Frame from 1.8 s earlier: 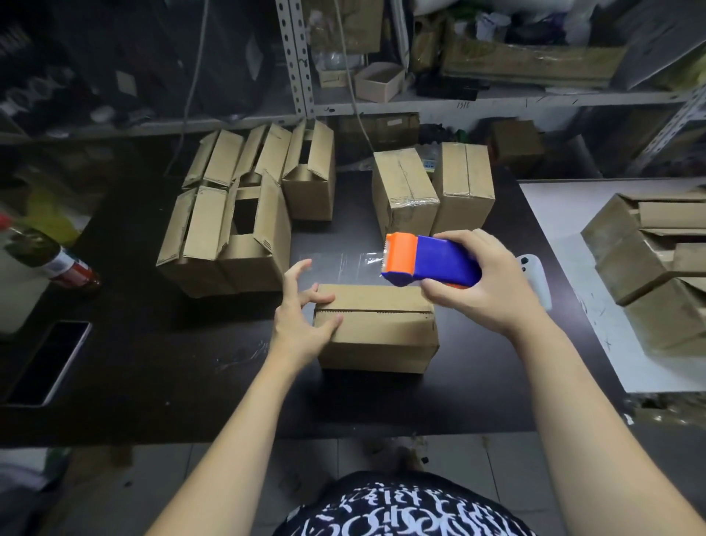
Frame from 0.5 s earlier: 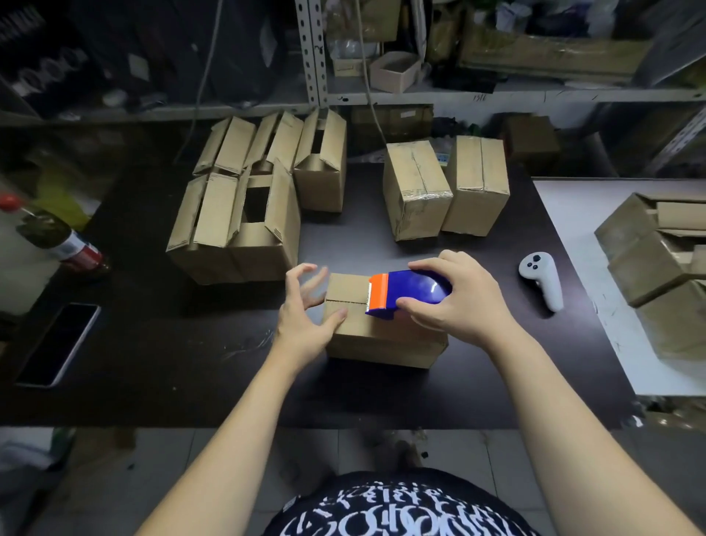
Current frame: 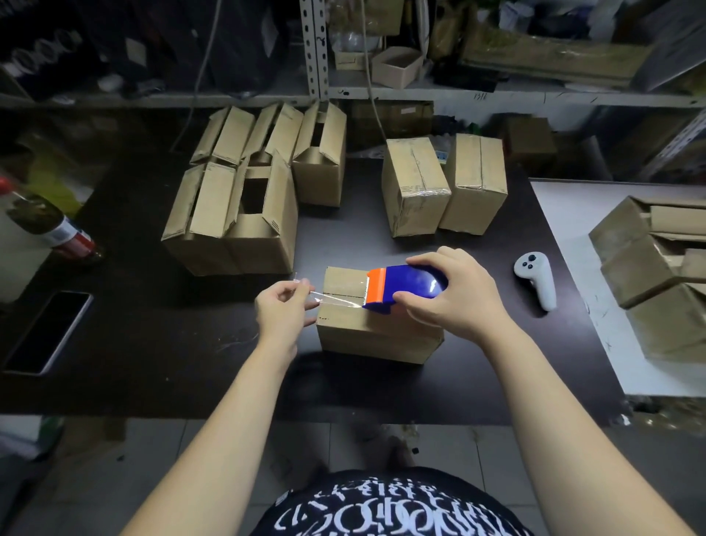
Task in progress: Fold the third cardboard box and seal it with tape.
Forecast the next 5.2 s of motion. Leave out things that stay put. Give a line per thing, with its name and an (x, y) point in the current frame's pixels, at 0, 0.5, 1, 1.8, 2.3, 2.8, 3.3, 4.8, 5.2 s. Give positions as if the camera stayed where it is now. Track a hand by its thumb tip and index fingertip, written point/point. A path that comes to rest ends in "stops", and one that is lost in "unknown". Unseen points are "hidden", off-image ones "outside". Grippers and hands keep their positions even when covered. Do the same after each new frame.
blue and orange tape dispenser: (408, 287) (409, 288) (411, 287) (438, 282) (486, 300) (528, 327) (508, 343) (468, 285) (457, 284)
cardboard box with printed flaps: (381, 318) (380, 318) (385, 315) (389, 310) (399, 306) (407, 308) (406, 311) (391, 279) (390, 286)
left hand: (302, 281)/(307, 284) (320, 291)/(310, 293) (338, 285)/(334, 273) (343, 277)/(336, 269) (346, 275)/(340, 269) (352, 273)/(348, 265) (355, 274)/(349, 265) (380, 275)/(344, 297) (374, 242)/(375, 254)
right hand: (397, 294)/(408, 261) (399, 293)/(412, 260) (410, 289)/(411, 259) (430, 288)/(426, 263) (478, 306)/(474, 290) (521, 338)/(516, 321) (510, 347)/(519, 359) (458, 295)/(463, 304) (440, 295)/(463, 304)

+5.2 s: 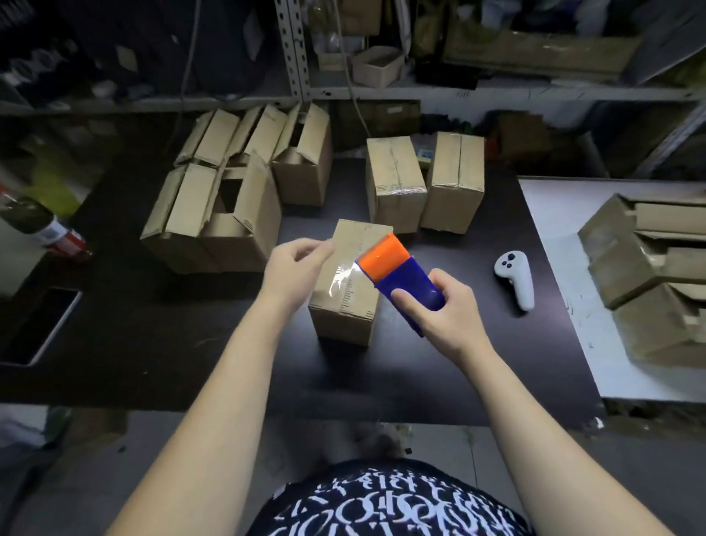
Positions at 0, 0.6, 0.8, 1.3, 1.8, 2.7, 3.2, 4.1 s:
blue and orange tape dispenser: (400, 281) (339, 286) (349, 289) (415, 313) (432, 312) (371, 333) stops
left hand: (330, 240)/(333, 252) (343, 235)/(343, 246) (347, 233)/(346, 240) (332, 210)/(331, 216) (373, 248)/(368, 255) (314, 252)/(315, 259) (292, 281)/(288, 289) (308, 298)/(301, 305)
right hand: (391, 292)/(418, 302) (363, 302)/(405, 298) (370, 302)/(407, 304) (418, 317)/(454, 341) (430, 317)/(455, 334) (369, 300)/(371, 305) (384, 312)/(386, 318) (378, 314)/(378, 320)

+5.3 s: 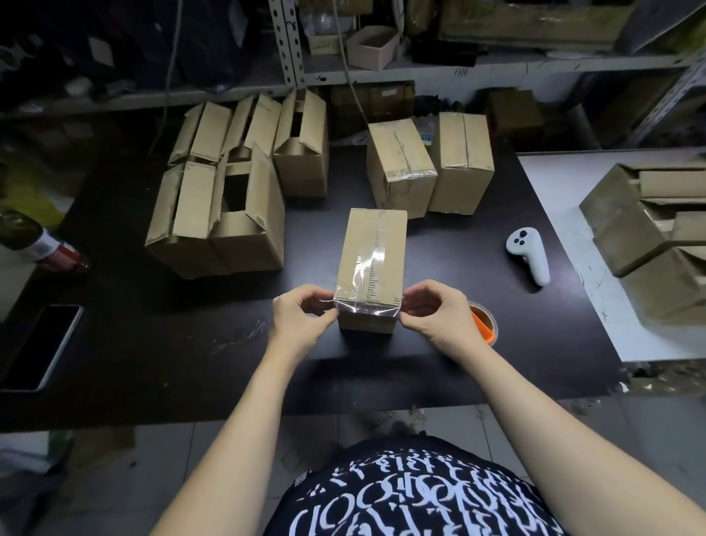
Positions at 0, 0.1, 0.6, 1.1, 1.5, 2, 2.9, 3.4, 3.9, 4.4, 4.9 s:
blue and orange tape dispenser: (474, 325) (474, 325) (474, 325) (474, 325) (474, 325) (474, 325) (474, 325) (474, 325) (474, 325) (469, 300) (485, 264)
cardboard box with printed flaps: (371, 269) (372, 268) (372, 267) (377, 266) (375, 264) (376, 262) (358, 269) (353, 272) (357, 269) (389, 262) (392, 268)
left hand: (338, 310)/(334, 300) (341, 310)/(336, 301) (338, 308)/(339, 285) (344, 302)/(343, 305) (348, 306)/(346, 305) (354, 304)/(340, 301) (323, 255)/(317, 245) (307, 262)/(287, 249) (337, 287)/(308, 265) (394, 279)/(354, 263) (373, 244)/(370, 234)
right hand: (398, 320)/(404, 302) (393, 320)/(404, 303) (396, 315)/(408, 294) (401, 304)/(401, 304) (403, 294)/(403, 304) (392, 304)/(409, 297) (409, 292)/(411, 294) (398, 291)/(406, 264) (408, 282)/(418, 267) (431, 316)/(466, 326) (449, 288)/(464, 283)

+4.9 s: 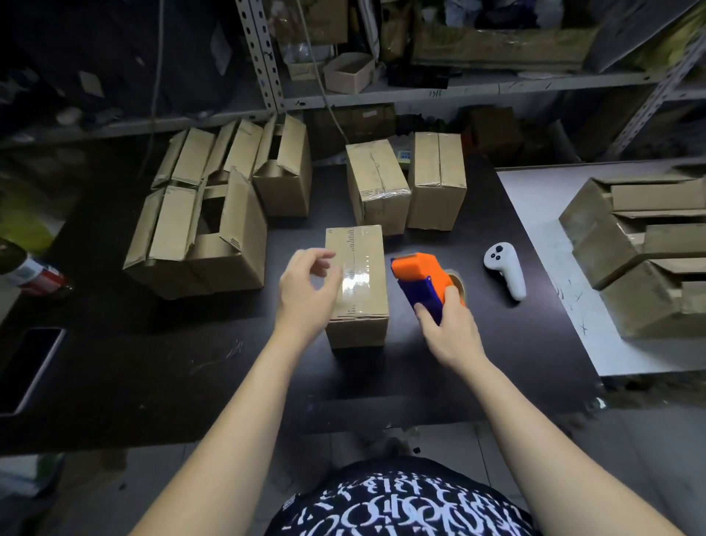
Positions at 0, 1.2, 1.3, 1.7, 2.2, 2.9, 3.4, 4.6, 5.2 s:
blue and orange tape dispenser: (427, 286) (408, 288) (422, 311) (431, 312) (436, 311) (395, 351) stops
left hand: (337, 265)/(335, 255) (358, 210)/(362, 213) (341, 195)/(345, 197) (369, 239)/(367, 243) (378, 264)/(375, 269) (351, 259)/(353, 259) (301, 253)/(304, 251) (313, 302)/(302, 309) (320, 313)/(309, 322)
right hand: (419, 305)/(434, 300) (395, 311)/(415, 301) (411, 331)/(430, 324) (424, 315)/(445, 343) (427, 316)/(454, 327) (381, 288)/(354, 273) (385, 298)/(395, 303) (406, 307)/(410, 314) (395, 310)/(400, 317)

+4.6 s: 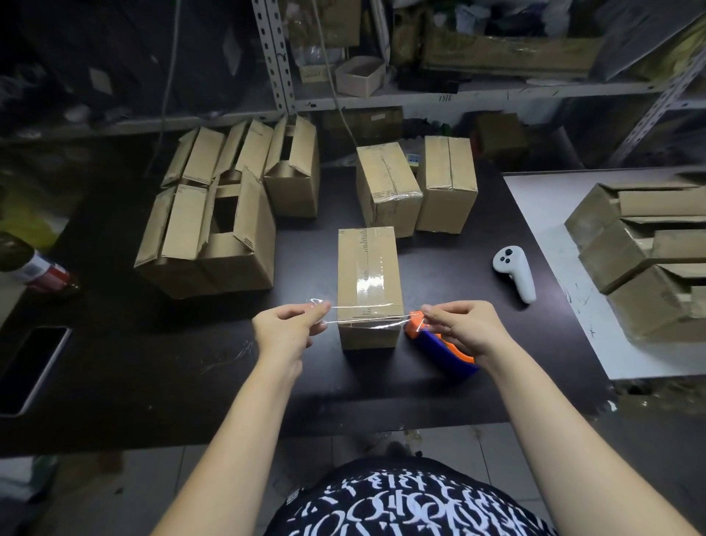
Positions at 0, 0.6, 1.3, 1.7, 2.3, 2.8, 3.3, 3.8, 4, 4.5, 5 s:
cardboard box with printed flaps: (370, 285) (370, 285) (370, 285) (372, 284) (369, 284) (369, 281) (368, 281) (368, 281) (368, 280) (368, 279) (362, 268)
left hand: (329, 302)/(319, 309) (335, 314)/(323, 322) (330, 323)/(314, 326) (338, 330)/(341, 318) (346, 333)/(342, 323) (346, 336)/(342, 324) (339, 322)/(343, 319) (343, 319)/(340, 327) (348, 309)/(344, 325) (357, 326)/(339, 321) (348, 312)/(347, 305)
right hand: (422, 308)/(426, 315) (410, 311)/(415, 318) (402, 319)/(414, 318) (406, 329)/(403, 322) (397, 331)/(407, 326) (400, 332)/(409, 323) (399, 322)/(400, 308) (398, 318)/(397, 318) (395, 307)/(400, 319) (387, 321)/(400, 313) (399, 300)/(397, 282)

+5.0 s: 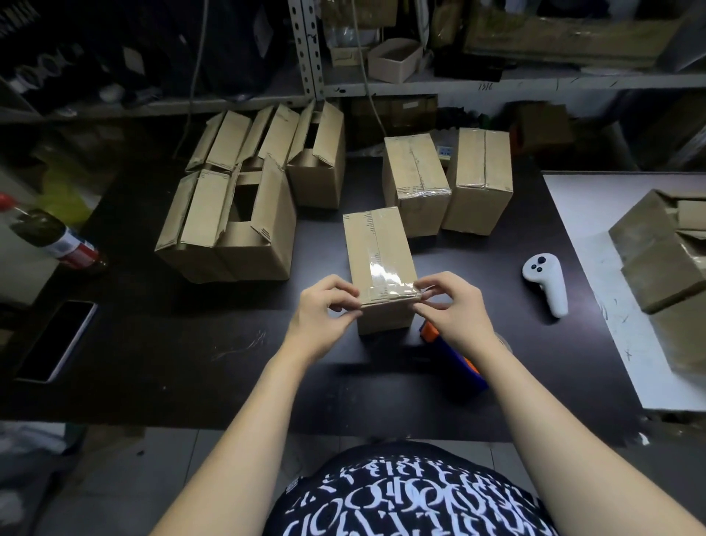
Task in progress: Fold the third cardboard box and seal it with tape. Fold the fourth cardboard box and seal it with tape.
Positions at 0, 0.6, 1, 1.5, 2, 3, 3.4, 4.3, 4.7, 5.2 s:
cardboard box with printed flaps: (381, 267) (377, 221) (397, 193) (393, 179) stops
plain brown cardboard box: (317, 155) (317, 155) (317, 155) (317, 155) (319, 150) (350, 222) (355, 283) (351, 330) stops
left hand: (361, 314)/(360, 307) (360, 251)/(355, 235) (377, 216)/(373, 200) (317, 170)/(325, 162) (300, 148)/(293, 150) (347, 206)/(341, 197) (337, 285)/(338, 292) (303, 330)/(284, 334) (307, 330)/(286, 325) (302, 316)/(290, 304)
right hand: (416, 305)/(415, 287) (400, 235)/(405, 233) (415, 201)/(422, 198) (406, 174)/(404, 159) (320, 163)/(330, 142) (379, 215)/(375, 203) (413, 286)/(395, 275) (389, 325)/(392, 307) (389, 320)/(390, 301) (390, 325)/(407, 290)

